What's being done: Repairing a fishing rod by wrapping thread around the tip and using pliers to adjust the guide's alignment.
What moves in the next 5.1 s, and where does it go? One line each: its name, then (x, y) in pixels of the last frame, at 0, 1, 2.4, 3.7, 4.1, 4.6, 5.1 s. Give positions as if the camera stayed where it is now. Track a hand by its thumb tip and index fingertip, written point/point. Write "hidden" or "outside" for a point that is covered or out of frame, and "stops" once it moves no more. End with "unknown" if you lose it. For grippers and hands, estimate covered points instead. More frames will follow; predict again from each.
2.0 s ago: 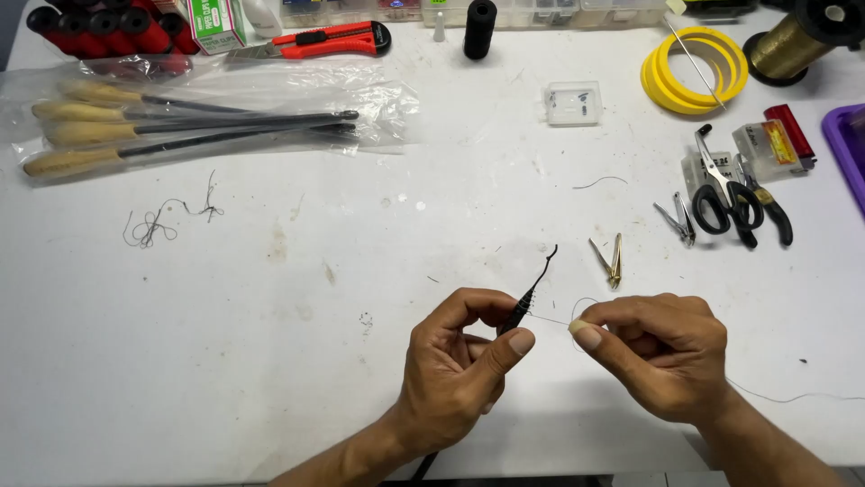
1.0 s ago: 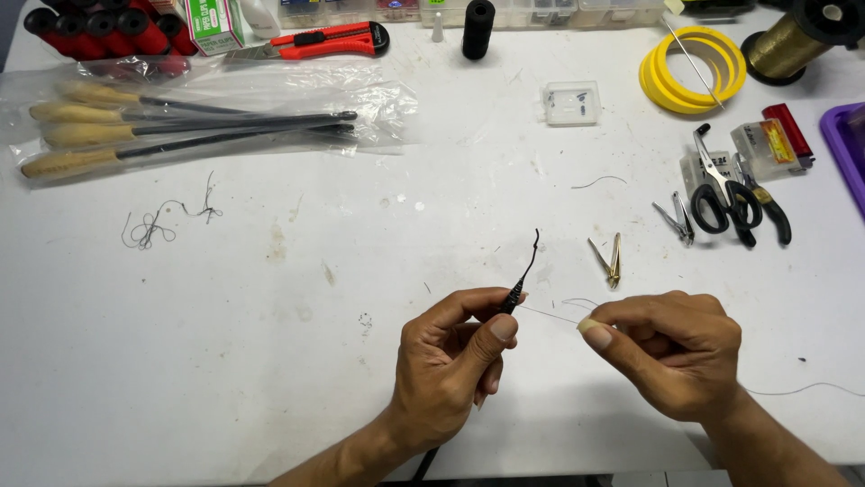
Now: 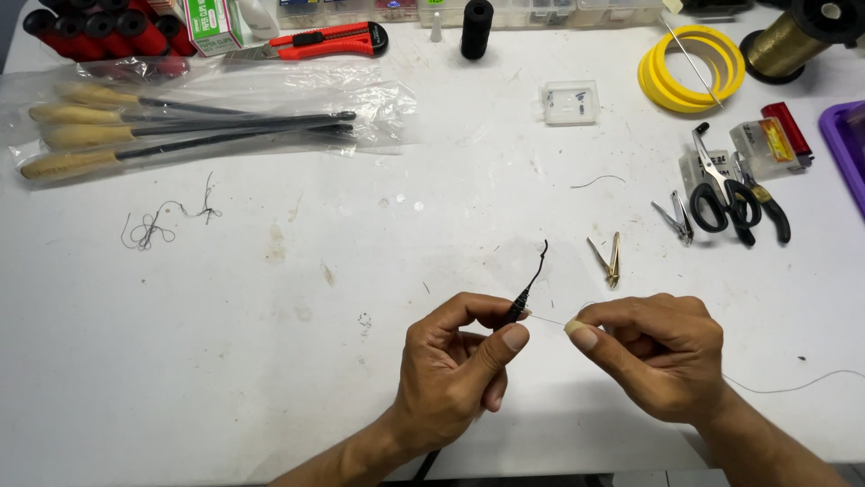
long thin wrapping thread: (562, 323) (603, 307) (594, 319) (589, 335) stops
gold nail clipper: (608, 264) (608, 264) (607, 252) (561, 322) stops
left hand: (520, 333)/(517, 320) (557, 314)/(559, 327) (538, 305)/(538, 322) (533, 306)/(538, 316) stops
right hand: (576, 328)/(579, 338) (574, 329)/(566, 277) (587, 261)/(618, 248) (558, 357)/(607, 314) (552, 359)/(602, 320) (552, 355)/(600, 312) (556, 350)/(602, 307)

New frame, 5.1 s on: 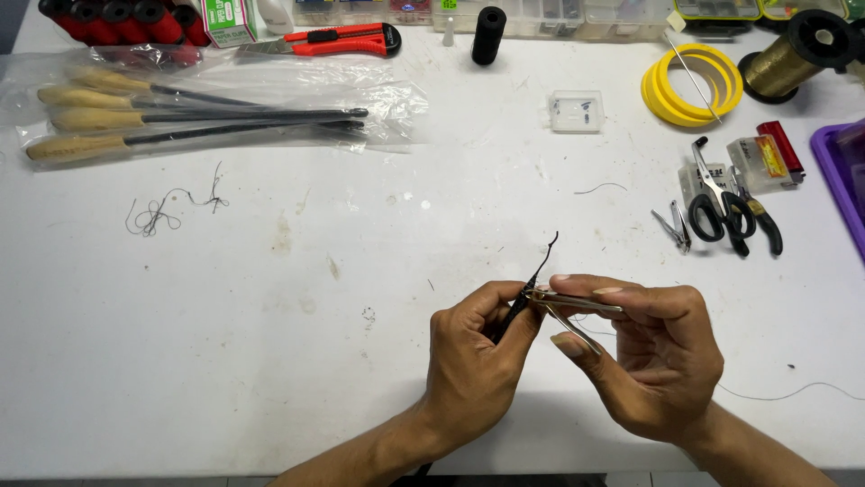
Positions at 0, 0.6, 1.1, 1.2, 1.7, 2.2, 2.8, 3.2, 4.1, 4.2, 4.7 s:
black fishing rod tip section: (519, 304) (520, 303) (520, 305) (519, 305) (518, 305) (516, 305) (517, 303) (515, 300) (511, 297) (506, 299) (506, 289)
long thin wrapping thread: (592, 330) (593, 331) (590, 329) (590, 329) (584, 316) (590, 327) (598, 326) (586, 320) (556, 304) (564, 304) (580, 300)
gold nail clipper: (570, 314) (571, 316) (570, 313) (569, 312) (570, 305) (570, 310) (570, 311) (631, 262) (651, 246) stops
left hand: (542, 302)/(548, 307) (539, 303)/(548, 308) (538, 304)/(547, 303) (537, 303)/(546, 302) (542, 303)/(551, 305) (540, 302)/(550, 304) (542, 300)/(548, 310) (539, 303)/(541, 311) (538, 301)/(536, 313) (537, 304)/(532, 306) (518, 310)/(494, 315)
right hand: (564, 345)/(612, 302) (563, 351)/(614, 308) (562, 345)/(610, 302) (562, 344)/(608, 301) (571, 338)/(606, 295) (572, 345)/(607, 305) (574, 342)/(607, 310) (636, 290)/(681, 255) (571, 305)/(561, 313) (582, 306)/(584, 321) (600, 304)/(601, 316)

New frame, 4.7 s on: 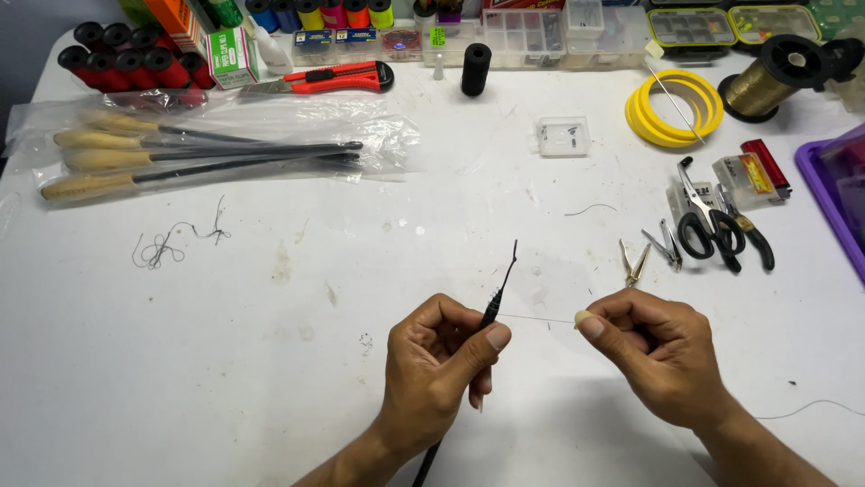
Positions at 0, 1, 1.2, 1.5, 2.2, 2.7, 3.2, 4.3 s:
black fishing rod tip section: (491, 313) (494, 307) (491, 310) (495, 309) (504, 313) (516, 317) (499, 318) (532, 343)
left hand: (502, 333)/(480, 338) (482, 320)/(501, 351) (500, 330)/(489, 330) (495, 328)/(506, 311) (496, 327)/(517, 327) (498, 329)/(518, 351) (507, 338)/(498, 328) (537, 360)/(536, 329)
right hand: (586, 324)/(588, 336) (591, 321)/(593, 333) (589, 320)/(591, 332) (590, 317)/(592, 329) (591, 322)/(594, 336) (582, 330)/(583, 345) (595, 340)/(593, 350) (600, 312)/(580, 338)

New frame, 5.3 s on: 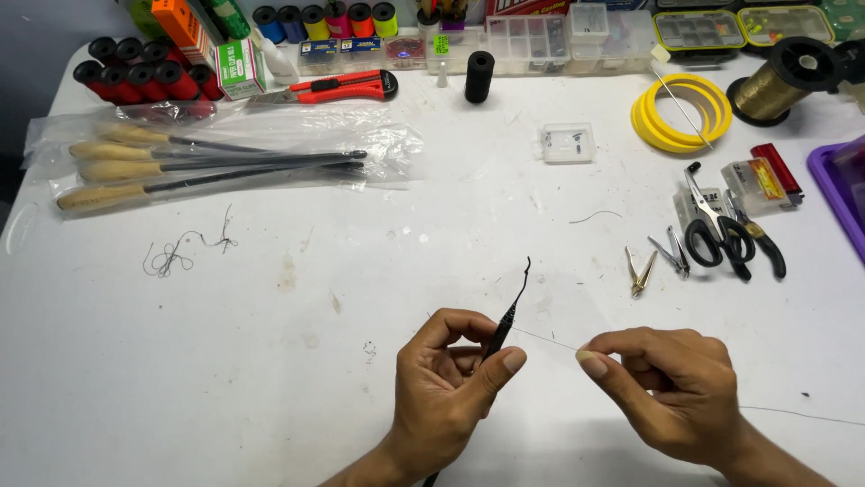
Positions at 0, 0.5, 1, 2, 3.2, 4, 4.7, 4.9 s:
long thin wrapping thread: (568, 346) (574, 354) (572, 345) (580, 362) (567, 343) stops
left hand: (517, 353)/(497, 338) (497, 347)/(495, 346) (492, 346)/(525, 346) (508, 350)/(507, 328) (505, 352)/(492, 344) (494, 350)/(499, 343) (505, 360)/(501, 355) (502, 358)/(511, 354)
right hand: (591, 359)/(589, 361) (606, 369)/(599, 368) (596, 355)/(593, 350) (609, 382)/(604, 368) (589, 360)/(587, 349) stops

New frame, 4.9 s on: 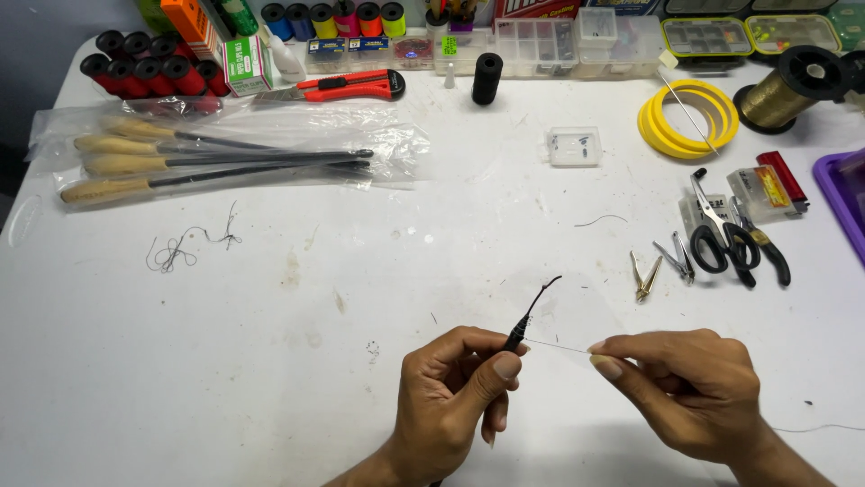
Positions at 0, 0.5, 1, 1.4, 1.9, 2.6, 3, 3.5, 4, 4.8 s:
black fishing rod tip section: (512, 341) (506, 336) (499, 324) (502, 327) (497, 332) (498, 328) (492, 328) (494, 331) (483, 322) (497, 326)
left hand: (511, 359)/(519, 356) (507, 361)/(510, 330) (504, 344)/(501, 340) (498, 347)/(503, 343) (508, 353)/(489, 345) (496, 347)/(506, 347) (505, 353)/(486, 338) (502, 357)/(494, 331) (497, 342)/(482, 332) (490, 346)/(510, 337)
right hand: (601, 362)/(600, 354) (599, 356)/(598, 350) (615, 360)/(615, 352) (603, 353)/(605, 342) (602, 350)/(604, 342) (602, 349)/(604, 343) (619, 358)/(610, 353) (608, 348)/(607, 351) (628, 366)/(629, 352) (607, 352)/(608, 344)

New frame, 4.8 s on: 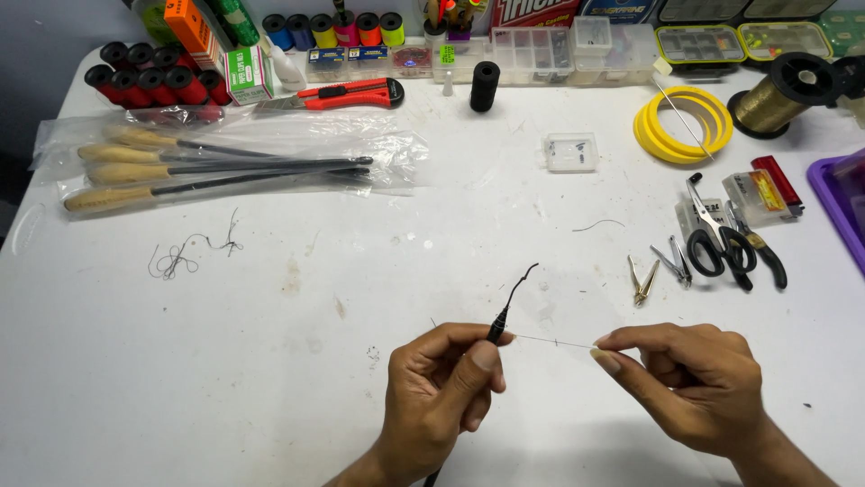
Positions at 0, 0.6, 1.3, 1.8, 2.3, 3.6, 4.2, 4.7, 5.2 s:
black fishing rod tip section: (495, 331) (503, 347) (504, 338) (509, 349) (504, 338) (493, 356) (484, 347) (480, 338) (482, 335)
long thin wrapping thread: (578, 345) (571, 351) (573, 349) (571, 352) (577, 362) (551, 361) (570, 427) (544, 412) (550, 409)
thin white stick with tape tab: (681, 118) (681, 118) (681, 118) (681, 118) (681, 118) (681, 118) (681, 118) (678, 104) (629, 155)
left hand: (488, 351)/(508, 342) (518, 372)/(496, 353) (505, 358)/(508, 358) (517, 372)/(514, 344) (512, 360)/(508, 338) (520, 359)/(520, 365) (510, 350)/(512, 358) (503, 340)/(508, 350) (506, 340)/(510, 348)
right hand: (604, 356)/(604, 348) (597, 363)/(597, 353) (600, 362)/(598, 354) (595, 365)/(595, 357) (606, 381)/(604, 364) (569, 375)/(563, 365) (635, 221)/(630, 196) (689, 119)/(692, 123) (647, 161)/(647, 168)

